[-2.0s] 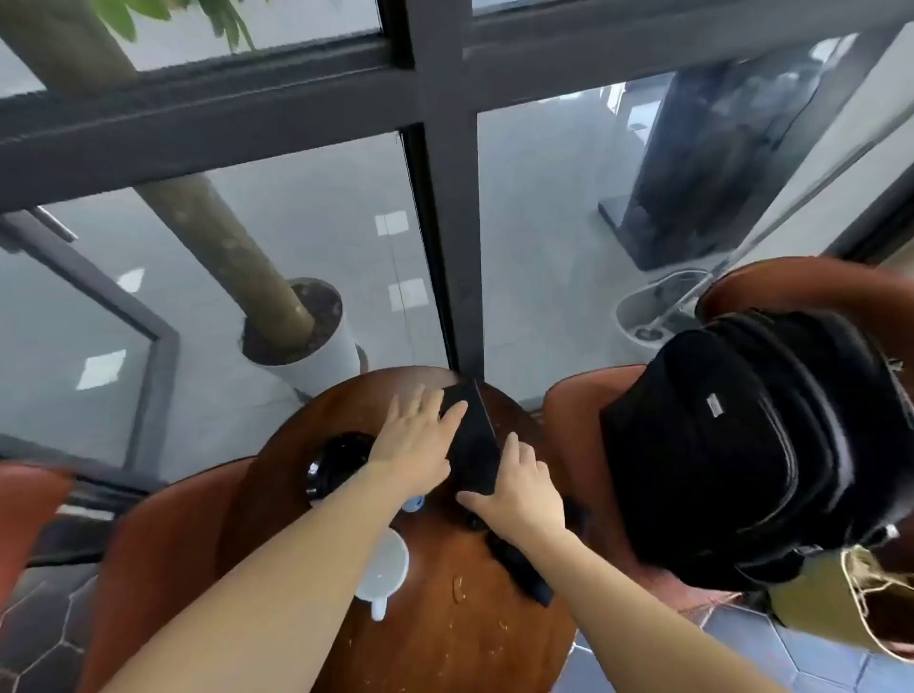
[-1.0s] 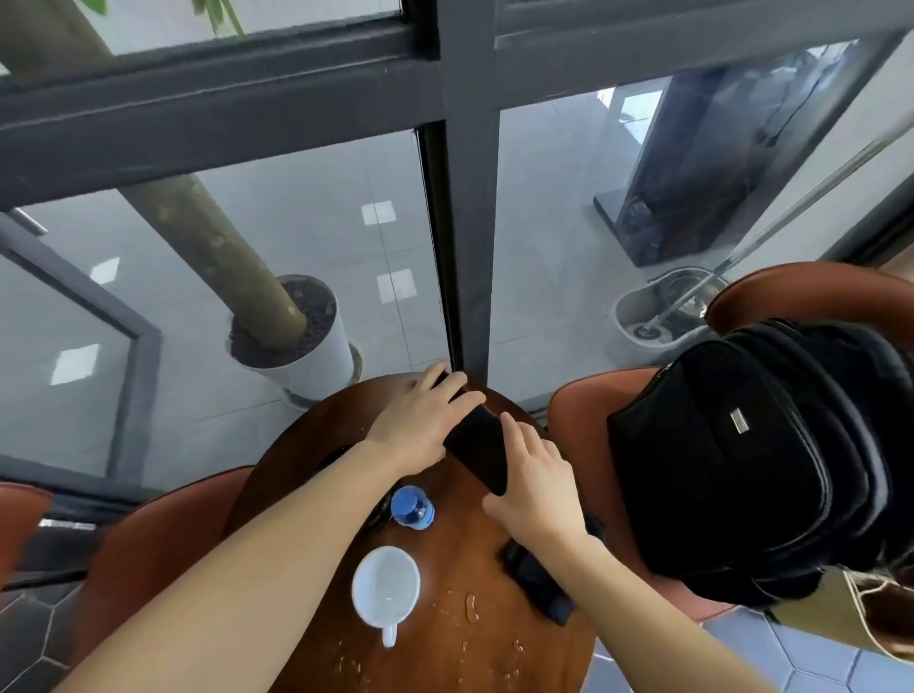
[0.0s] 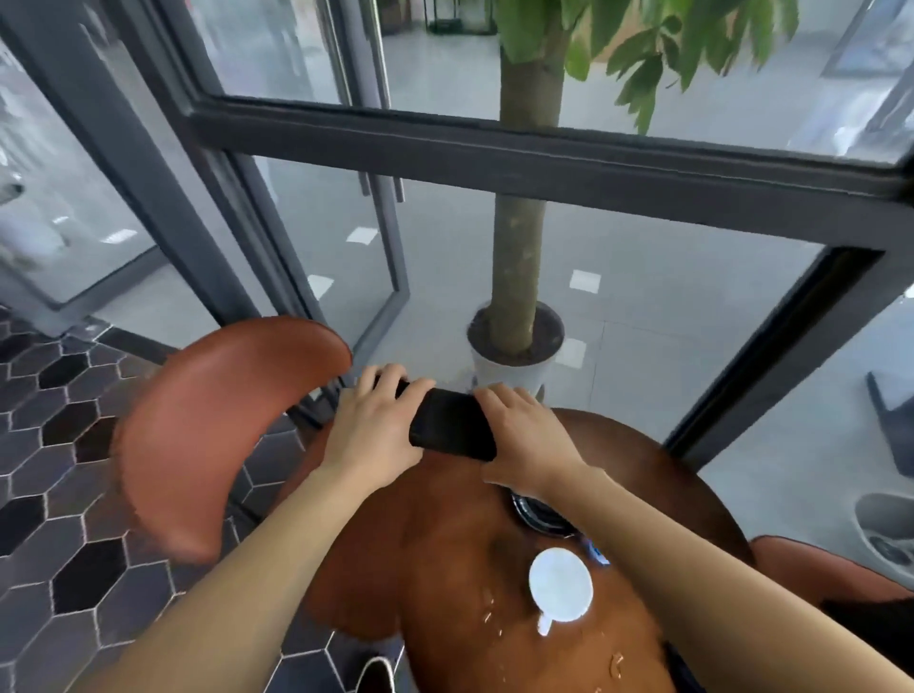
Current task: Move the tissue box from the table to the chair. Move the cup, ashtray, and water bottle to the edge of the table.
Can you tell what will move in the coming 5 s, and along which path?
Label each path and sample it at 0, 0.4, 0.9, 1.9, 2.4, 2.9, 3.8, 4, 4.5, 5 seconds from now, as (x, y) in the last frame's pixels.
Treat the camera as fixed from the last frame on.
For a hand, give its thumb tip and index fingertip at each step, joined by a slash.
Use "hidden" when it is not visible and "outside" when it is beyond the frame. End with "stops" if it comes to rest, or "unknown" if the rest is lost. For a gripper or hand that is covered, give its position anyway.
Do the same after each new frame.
black tissue box: (446, 421) (332, 455) (316, 483) (327, 483) (306, 477) (312, 484) stops
white cup: (560, 584) (560, 584) (560, 584) (560, 584) (560, 584) (560, 584) (562, 583) (561, 583) (543, 580) (476, 513)
left hand: (412, 446)/(423, 388) (301, 486)/(301, 435) (286, 509)/(281, 471) (310, 495)/(298, 460) (331, 475)/(322, 432) (404, 544)/(405, 486) (565, 618)/(540, 614) (552, 618)/(544, 634) (517, 597)/(521, 605) (453, 539)/(458, 537)
right hand: (484, 467)/(473, 403) (359, 464)/(336, 416) (331, 472)/(309, 444) (345, 469)/(335, 446) (351, 475)/(354, 450) (400, 549)/(411, 523) (610, 581)/(639, 568) (593, 568)/(634, 561) (586, 539)/(633, 521) (557, 586)/(596, 571)

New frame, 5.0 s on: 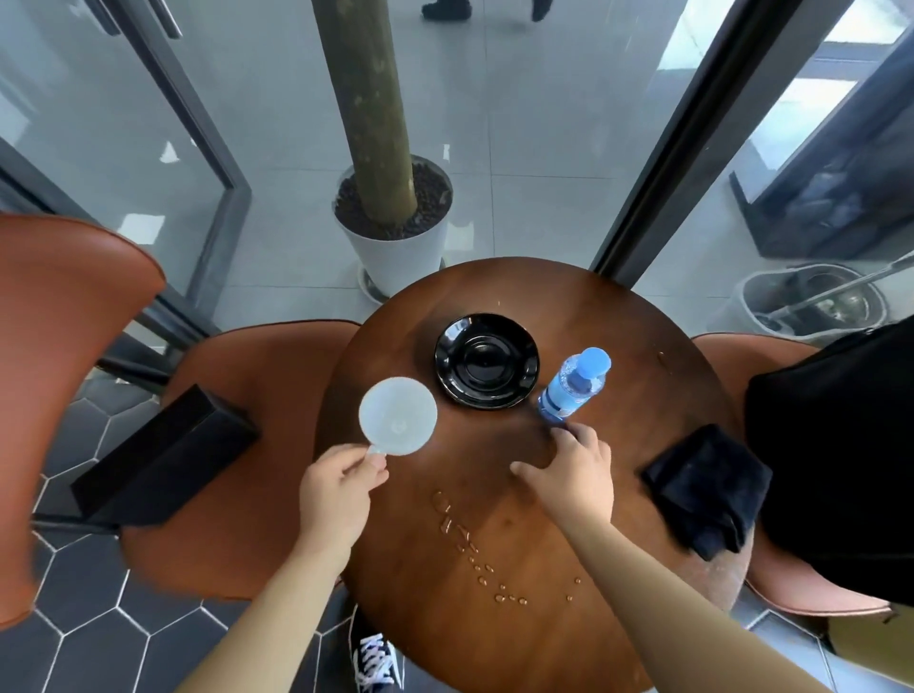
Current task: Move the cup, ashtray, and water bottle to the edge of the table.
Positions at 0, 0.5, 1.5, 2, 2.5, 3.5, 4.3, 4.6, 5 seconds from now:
white cup: (397, 416) (391, 334) (413, 312) stops
black round ashtray: (486, 361) (486, 361) (486, 361) (486, 361) (487, 362) (490, 293) stops
blue water bottle: (573, 386) (573, 386) (573, 386) (573, 386) (573, 386) (573, 386) (575, 386) (589, 332) (586, 274)
left hand: (376, 457)/(382, 452) (374, 361)/(380, 362) (390, 391)/(379, 370) (422, 417)/(393, 387) stops
right hand: (516, 462)/(554, 429) (509, 472)/(548, 425) (507, 471)/(547, 424) (609, 419)/(601, 408) (529, 348)/(542, 351) (528, 307)/(531, 304) (550, 431)/(562, 370) (564, 357)/(577, 339) (559, 293)/(580, 275)

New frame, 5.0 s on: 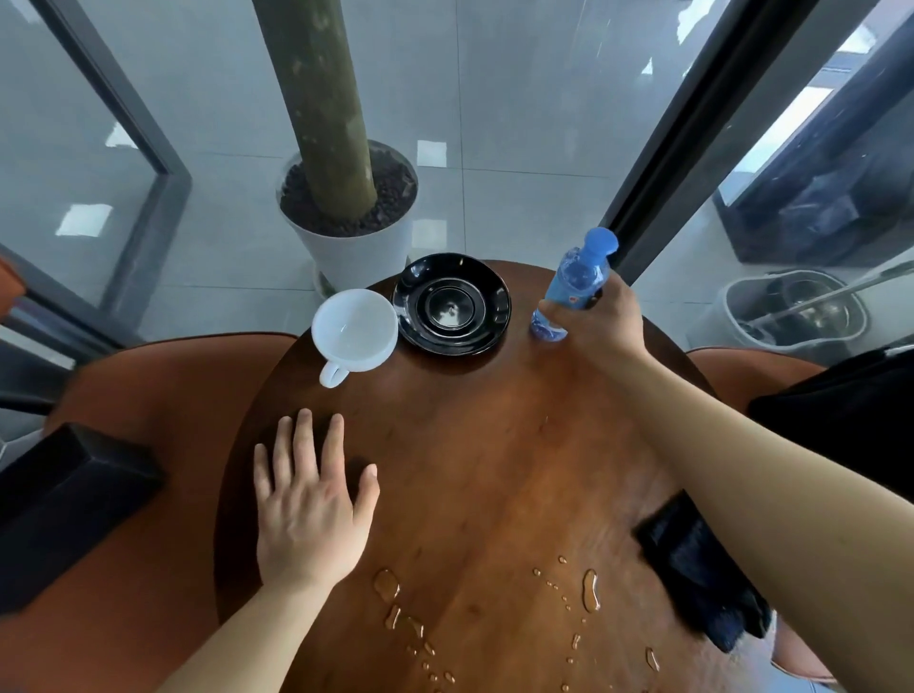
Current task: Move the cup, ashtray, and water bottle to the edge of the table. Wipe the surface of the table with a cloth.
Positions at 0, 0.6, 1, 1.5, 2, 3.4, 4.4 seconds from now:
dark cloth: (704, 569) (704, 569) (739, 552) (735, 496) (628, 453) outside outside
left hand: (365, 468)/(327, 425) (365, 468)/(327, 426) (366, 470)/(325, 426) (365, 472)/(331, 426) (365, 471)/(331, 424) (341, 531)/(338, 466) (330, 579)/(323, 505)
right hand: (541, 307)/(566, 285) (618, 421)/(636, 376) (673, 576)/(699, 533) (672, 467)/(695, 434) (554, 427)/(576, 382) outside/(594, 644) outside/(419, 660)

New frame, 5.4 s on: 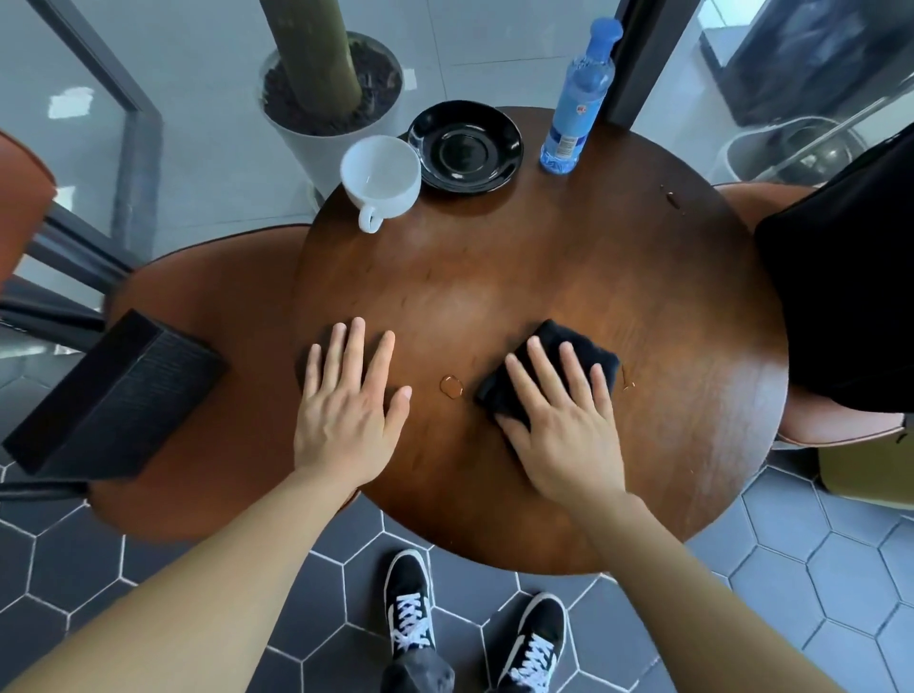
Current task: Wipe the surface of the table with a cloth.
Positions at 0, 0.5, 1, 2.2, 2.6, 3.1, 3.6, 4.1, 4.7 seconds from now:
dark cloth: (548, 379) (508, 376) (475, 396) (695, 312) (716, 260) (715, 229) (693, 212) (671, 207) (600, 260)
left hand: (402, 386)/(382, 334) (398, 384)/(381, 335) (390, 386)/(383, 336) (498, 311)/(489, 265) (497, 311)/(488, 266) (494, 314)/(486, 270) (493, 316)/(485, 272) (494, 315)/(486, 272) (424, 307)/(422, 270)
right hand: (502, 413)/(517, 361) (456, 413)/(474, 359) (435, 451)/(431, 393) (637, 328)/(656, 289) (670, 269)/(691, 230) (678, 240)/(690, 203) (653, 228)/(661, 189) (637, 231)/(634, 193) (545, 276)/(564, 239)

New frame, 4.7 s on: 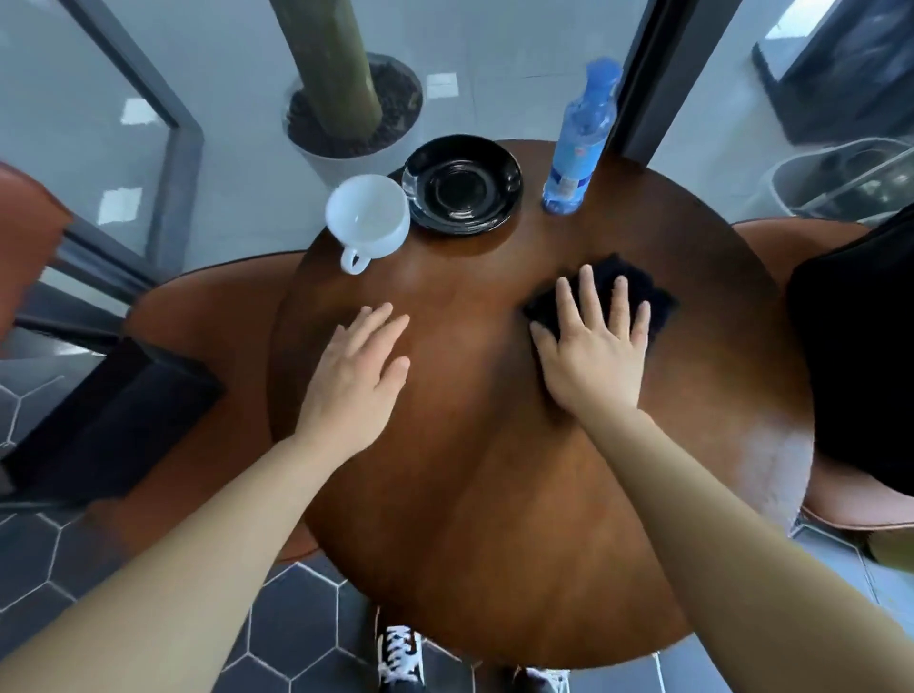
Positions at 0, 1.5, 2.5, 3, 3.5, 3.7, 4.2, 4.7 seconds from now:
dark cloth: (598, 312) (619, 534) (483, 416) (546, 447) (590, 411) (624, 379) (658, 340) (668, 334)
left hand: (401, 356)/(404, 315) (440, 460)/(448, 406) (422, 436)/(426, 390) (552, 478)/(543, 407) (623, 420)/(610, 349) (671, 378)/(659, 311) (718, 332)/(698, 270) (726, 328)/(703, 268)
right hand: (537, 325)/(562, 285) (556, 580)/(589, 522) (440, 487)/(435, 424) (568, 498)/(568, 427) (651, 416)/(638, 365) (692, 375)/(676, 328) (743, 328)/(718, 281) (751, 330)/(723, 280)

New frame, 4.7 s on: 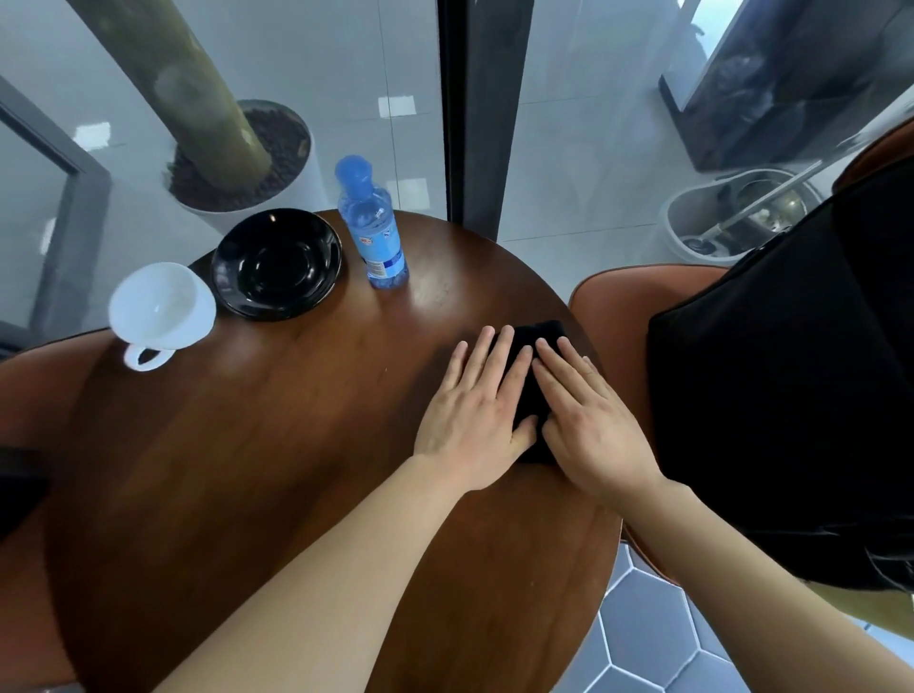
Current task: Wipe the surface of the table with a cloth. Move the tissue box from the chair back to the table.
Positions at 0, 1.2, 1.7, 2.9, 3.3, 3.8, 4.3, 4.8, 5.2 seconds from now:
black tissue box: (19, 489) (19, 489) (41, 492) outside (34, 475) (291, 404) (442, 324) (457, 307) (462, 317)
left hand: (533, 411)/(520, 344) outside outside outside outside outside (357, 385)/(308, 242) (415, 321)/(372, 213) (412, 337)/(384, 247)
right hand: (559, 411)/(538, 356) outside outside outside outside (177, 501)/(115, 367) (505, 307)/(460, 213) (540, 259)/(485, 186) (542, 273)/(487, 188)

